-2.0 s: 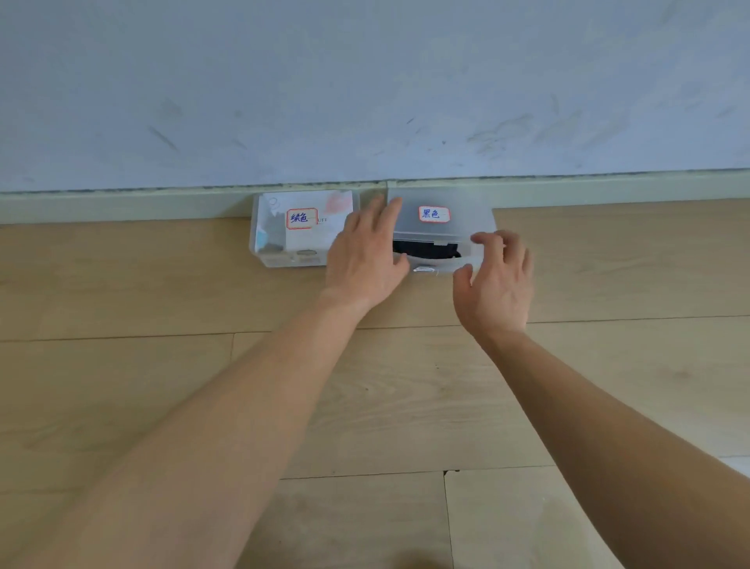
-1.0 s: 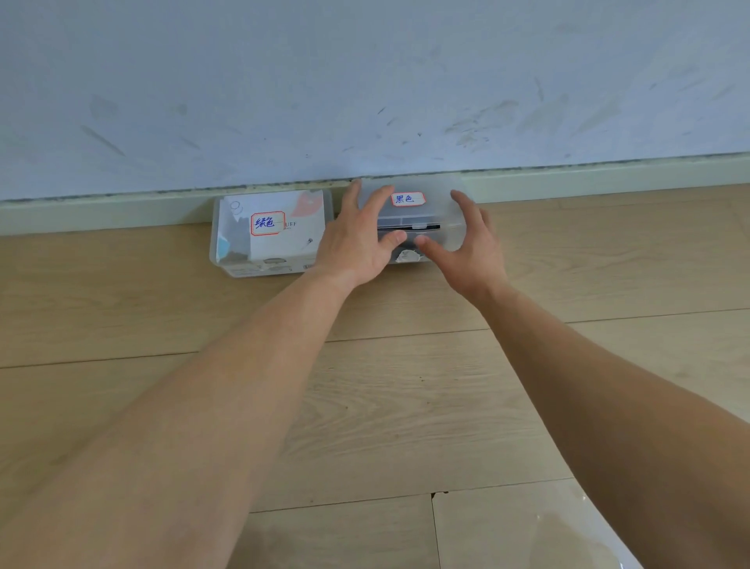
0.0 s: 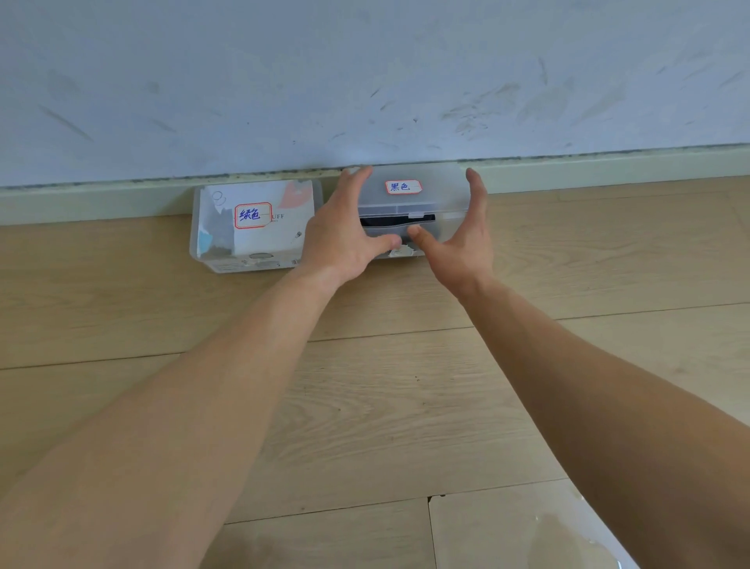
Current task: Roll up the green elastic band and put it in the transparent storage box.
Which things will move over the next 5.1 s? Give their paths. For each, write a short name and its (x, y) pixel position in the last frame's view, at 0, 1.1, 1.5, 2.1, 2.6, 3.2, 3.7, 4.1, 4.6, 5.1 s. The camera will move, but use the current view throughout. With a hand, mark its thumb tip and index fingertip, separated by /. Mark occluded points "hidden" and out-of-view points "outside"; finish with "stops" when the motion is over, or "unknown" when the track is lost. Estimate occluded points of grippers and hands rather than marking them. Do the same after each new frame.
translucent hinged storage box labeled 黑色: (408, 214) (408, 214) (409, 213) (408, 214) (407, 213) (416, 223) (410, 256) (399, 281) stops
rolled black elastic band: (397, 218) (400, 218) (396, 213) (399, 213) (402, 216) (404, 236) (396, 273) (390, 303) stops
left hand: (398, 236)/(366, 170) (393, 228)/(369, 178) (389, 236)/(369, 187) (385, 235)/(364, 188) (383, 241)/(369, 192) (405, 231)/(381, 179) (333, 198)/(333, 179) (361, 266)/(355, 256) (378, 320)/(348, 285) (376, 306)/(343, 294)
right hand: (411, 226)/(470, 173) (425, 222)/(451, 185) (436, 230)/(453, 193) (449, 234)/(460, 199) (441, 239)/(458, 197) (446, 242)/(448, 229) (443, 287)/(467, 262) (433, 326)/(428, 280) (400, 313)/(418, 270) (374, 289)/(412, 287)

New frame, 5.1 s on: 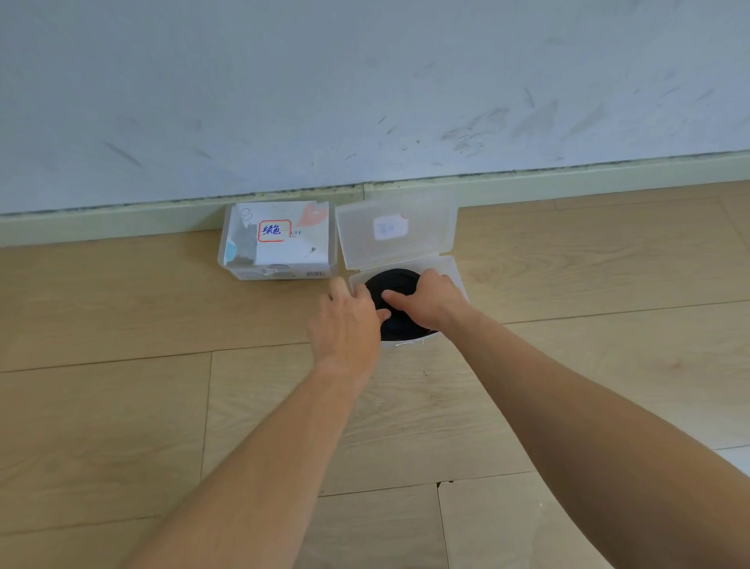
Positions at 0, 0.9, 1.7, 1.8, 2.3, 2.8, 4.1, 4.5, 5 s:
rolled black elastic band: (397, 304) (408, 308) (407, 306) (408, 306) (406, 304) (411, 302) (409, 307) stops
left hand: (386, 307)/(356, 296) (381, 313)/(366, 279) (404, 321)/(387, 262) (403, 321)/(388, 264) (403, 321)/(391, 270) (401, 317)/(396, 272) (378, 308)/(383, 288) (384, 310)/(390, 283) (398, 305)/(401, 285)
right hand: (384, 292)/(419, 291) (395, 294)/(405, 287) (396, 297)/(401, 280) (398, 297)/(402, 280) (400, 294)/(403, 275) (406, 292)/(412, 274) (444, 310)/(435, 306) (459, 321)/(444, 311) (448, 296)/(438, 302)

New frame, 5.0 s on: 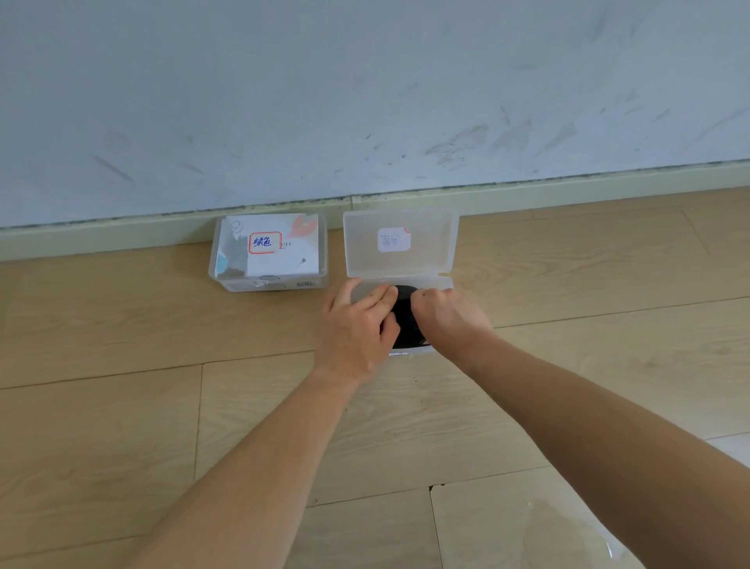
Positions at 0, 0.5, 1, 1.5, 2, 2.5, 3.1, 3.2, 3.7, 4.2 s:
translucent hinged storage box labeled 黑色: (400, 298) (386, 308) (390, 324) (391, 335) stops
rolled black elastic band: (402, 317) (375, 327) (374, 341) (379, 335) (382, 336) (387, 334) stops
left hand: (387, 312)/(390, 293) (337, 209)/(352, 220) (348, 331)/(352, 307) (354, 352)/(353, 319) (364, 380)/(349, 330) (371, 369)/(357, 322) (385, 363)/(371, 293) (385, 363)/(372, 294) (379, 367)/(370, 308) (375, 373)/(370, 307)
right hand: (435, 303)/(426, 308) (425, 317)/(409, 316) (423, 334)/(404, 333) (408, 415)/(412, 371) (398, 378)/(411, 333) (405, 369)/(416, 335) (400, 371)/(419, 334) (402, 371)/(419, 330) (398, 367)/(412, 302) (421, 366)/(424, 317)

